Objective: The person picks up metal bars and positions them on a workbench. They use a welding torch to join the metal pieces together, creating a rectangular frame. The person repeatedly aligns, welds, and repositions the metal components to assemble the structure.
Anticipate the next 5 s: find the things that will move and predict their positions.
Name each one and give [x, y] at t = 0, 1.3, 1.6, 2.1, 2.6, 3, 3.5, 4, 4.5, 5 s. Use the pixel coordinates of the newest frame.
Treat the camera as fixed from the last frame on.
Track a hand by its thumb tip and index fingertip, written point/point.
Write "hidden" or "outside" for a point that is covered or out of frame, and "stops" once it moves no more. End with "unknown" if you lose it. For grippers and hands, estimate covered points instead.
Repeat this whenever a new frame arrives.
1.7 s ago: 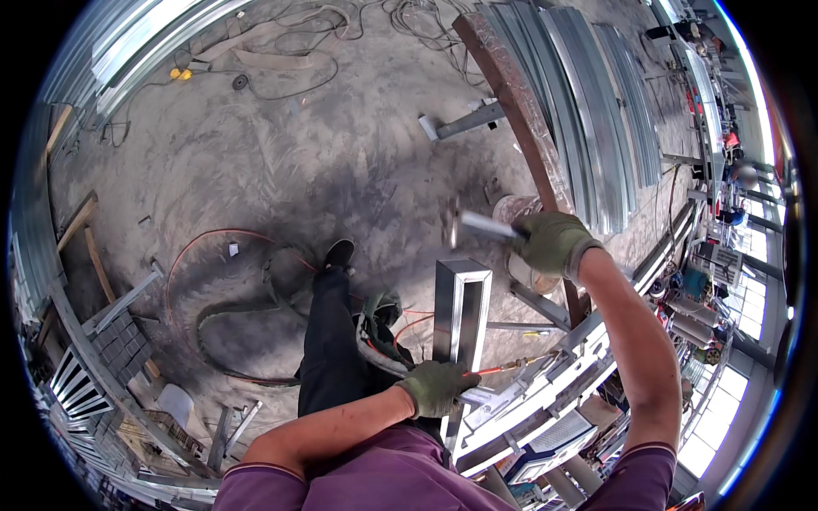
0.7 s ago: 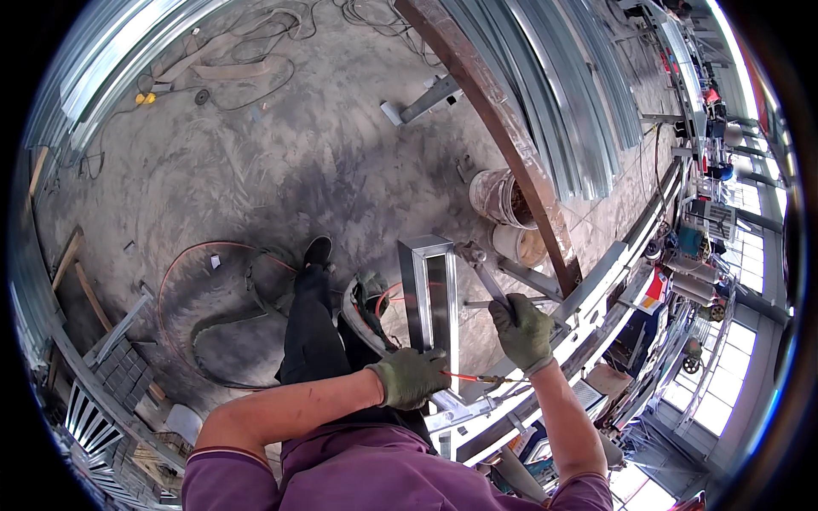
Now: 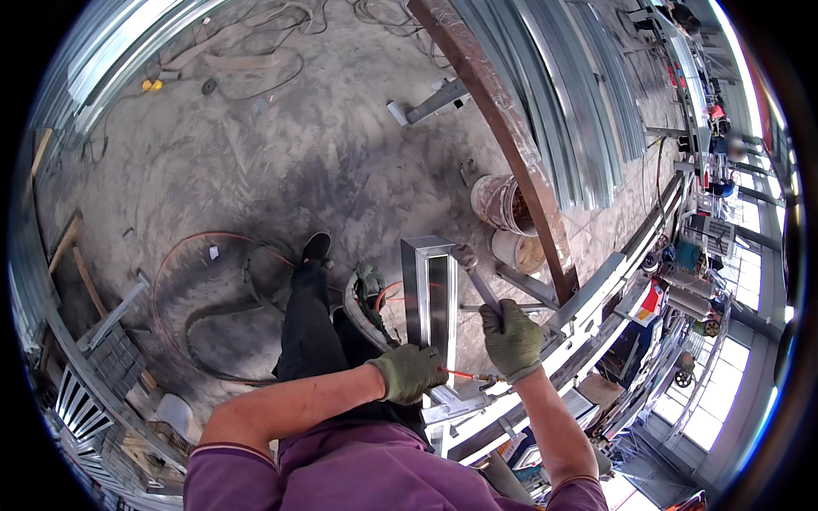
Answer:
claw hammer with metal handle: [483, 287] [498, 280] [482, 217] [487, 177] [501, 254] [480, 274] [487, 289] [528, 313] [497, 425] [502, 394]
long rectangular steel frame: [433, 351] [435, 353] [436, 355] [437, 367] [433, 371] [429, 377] [419, 378] [419, 366] [434, 422] [434, 407]
silver handheld welding torch: [454, 406] [457, 409] [461, 413] [452, 424] [444, 432] [437, 438] [425, 439] [411, 423] [398, 393] [414, 371]
left hand: [421, 392]/[438, 380] [426, 394]/[445, 380] [424, 400]/[446, 380] [426, 402]/[444, 391] [421, 408]/[437, 399] [416, 412]/[433, 403] [403, 412]/[421, 402] [395, 402]/[418, 391] [385, 392]/[404, 378] [407, 397]/[418, 372]
right hand: [485, 311]/[497, 311] [496, 302]/[508, 306] [498, 236]/[502, 237] [495, 183]/[502, 182] [505, 261]/[503, 274] [494, 279]/[494, 287] [501, 299]/[500, 304] [526, 335]/[523, 336] [484, 437]/[484, 436] [493, 409]/[501, 410]

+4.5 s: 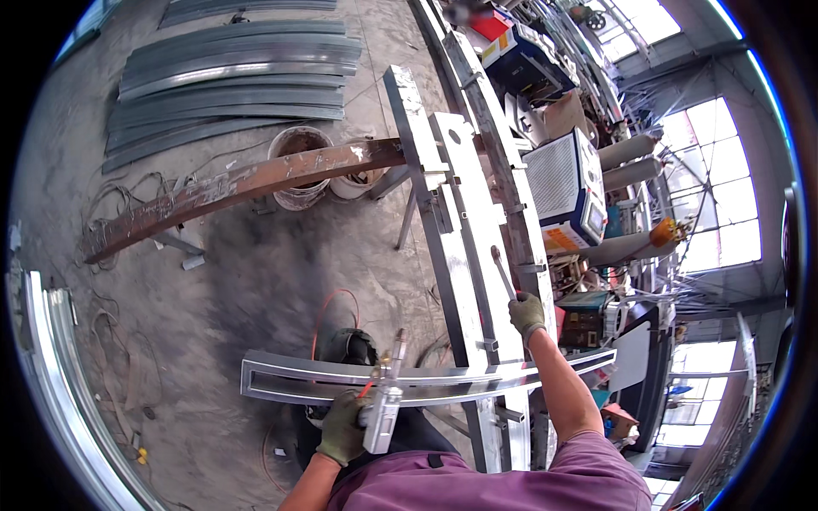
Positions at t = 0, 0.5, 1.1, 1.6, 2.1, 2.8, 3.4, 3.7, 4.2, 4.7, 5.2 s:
claw hammer with metal handle: [506, 280] [482, 251] [489, 258] stops
long rectangular steel frame: [435, 386] [410, 388] [384, 383] [377, 383] [381, 380] [388, 379] [390, 379] [383, 377] [380, 379] stops
silver handheld welding torch: [383, 411] [359, 401] [360, 370] [323, 366] [320, 378] [336, 392] [321, 429] [311, 436] [308, 434] stops
left hand: [378, 422]/[371, 403] [384, 414]/[362, 396] [407, 399]/[365, 372] [354, 417]/[328, 389] [374, 438]/[352, 406] [341, 424]/[310, 393] [335, 438]/[323, 403] [335, 444]/[320, 407] [336, 446]/[321, 409] [333, 445]/[322, 412] [326, 438]/[312, 407]
right hand: [512, 301]/[513, 297] [493, 268]/[500, 257] [388, 428]/[370, 377] [334, 411]/[338, 397] [316, 413]/[325, 407] [335, 427]/[332, 409] [315, 453]/[318, 442] [303, 460]/[306, 446] stops

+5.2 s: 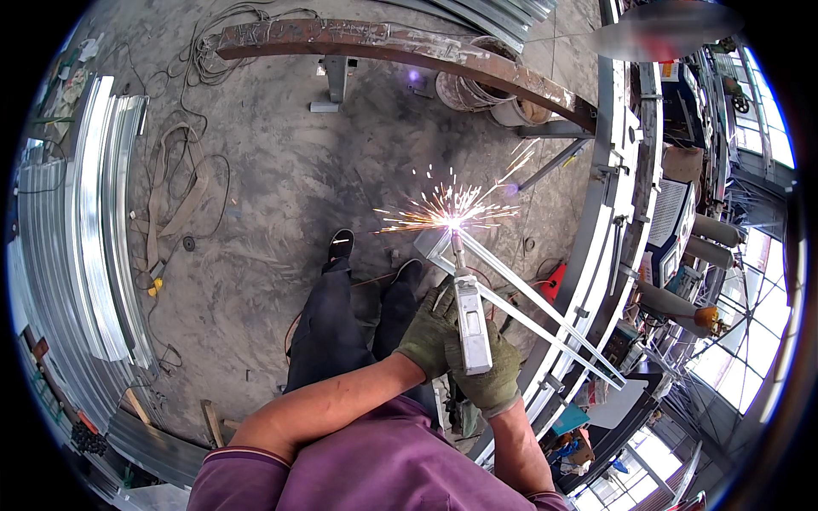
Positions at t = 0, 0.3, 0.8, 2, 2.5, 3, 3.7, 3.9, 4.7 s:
long rectangular steel frame: [521, 300] [522, 300] [522, 301] [524, 301] [527, 307] [527, 307] [545, 322] [543, 321] [534, 316]
silver handheld welding torch: [472, 321] [470, 320] [470, 324] [467, 331] [473, 341] [503, 332] [532, 342] [475, 374] [367, 332]
left hand: [472, 335]/[483, 299] [475, 342]/[485, 298] [473, 343]/[487, 299] [464, 343]/[475, 300] [390, 340]/[386, 313] [412, 230]/[406, 199] [456, 262]/[450, 244] [458, 263]/[449, 245] [463, 261]/[456, 235]
right hand: [446, 346]/[463, 335] [445, 347]/[462, 335] [444, 348]/[460, 337] [446, 352]/[457, 342] [445, 363]/[464, 351] [472, 350]/[483, 337] [507, 338]/[508, 338] [451, 364]/[451, 363] [332, 317]/[349, 318]

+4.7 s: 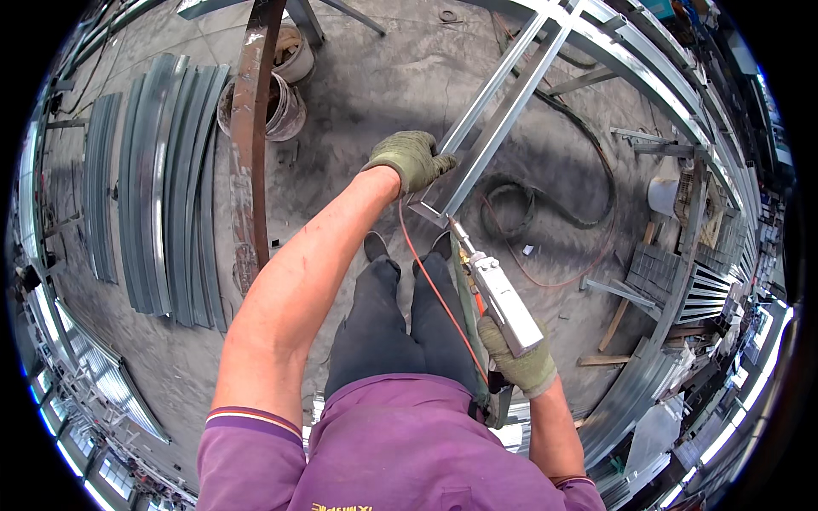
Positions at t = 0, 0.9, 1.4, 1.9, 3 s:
silver handheld welding torch: [504, 301] [493, 305] [493, 304] [493, 305] [491, 313]
right hand: [480, 334]/[486, 318] [468, 339]/[469, 325] stops

